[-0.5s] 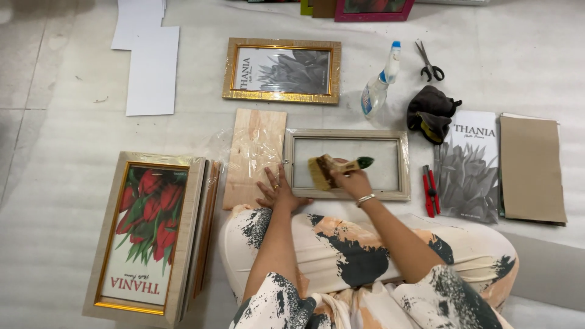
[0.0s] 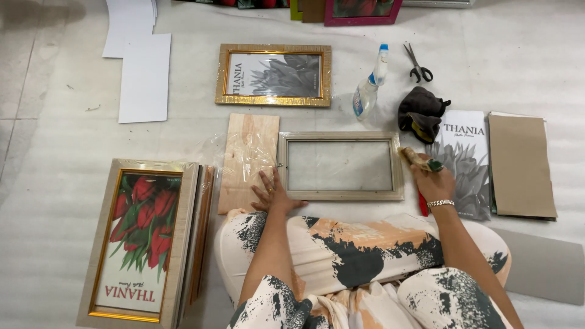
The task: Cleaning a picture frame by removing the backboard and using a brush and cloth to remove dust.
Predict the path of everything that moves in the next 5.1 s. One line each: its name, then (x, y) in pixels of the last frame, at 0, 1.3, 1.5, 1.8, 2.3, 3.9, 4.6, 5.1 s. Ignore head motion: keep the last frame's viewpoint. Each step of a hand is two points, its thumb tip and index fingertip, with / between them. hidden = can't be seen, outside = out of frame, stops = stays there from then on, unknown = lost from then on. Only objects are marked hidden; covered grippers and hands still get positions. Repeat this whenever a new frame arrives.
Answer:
paintbrush with green-tipped handle: (420, 161) (335, 156) (343, 122) (318, 154) (310, 153) (360, 144) (366, 163) (333, 171)
right hand: (405, 170)/(419, 170) (330, 158)/(338, 153) (332, 132)/(344, 130) (311, 156)/(319, 152) (305, 152)/(316, 156) (355, 154)/(362, 142) (356, 168)/(364, 156) (330, 177)/(335, 161)

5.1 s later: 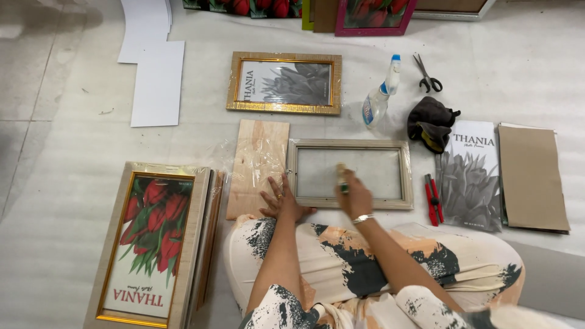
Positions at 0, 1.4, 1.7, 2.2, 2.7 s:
paintbrush with green-tipped handle: (343, 179) (415, 185) (422, 175) (409, 179) (429, 133)
right hand: (339, 185)/(345, 170) (406, 188)/(417, 193) (422, 169)/(429, 177) (407, 172)/(417, 179) (417, 136)/(427, 120)

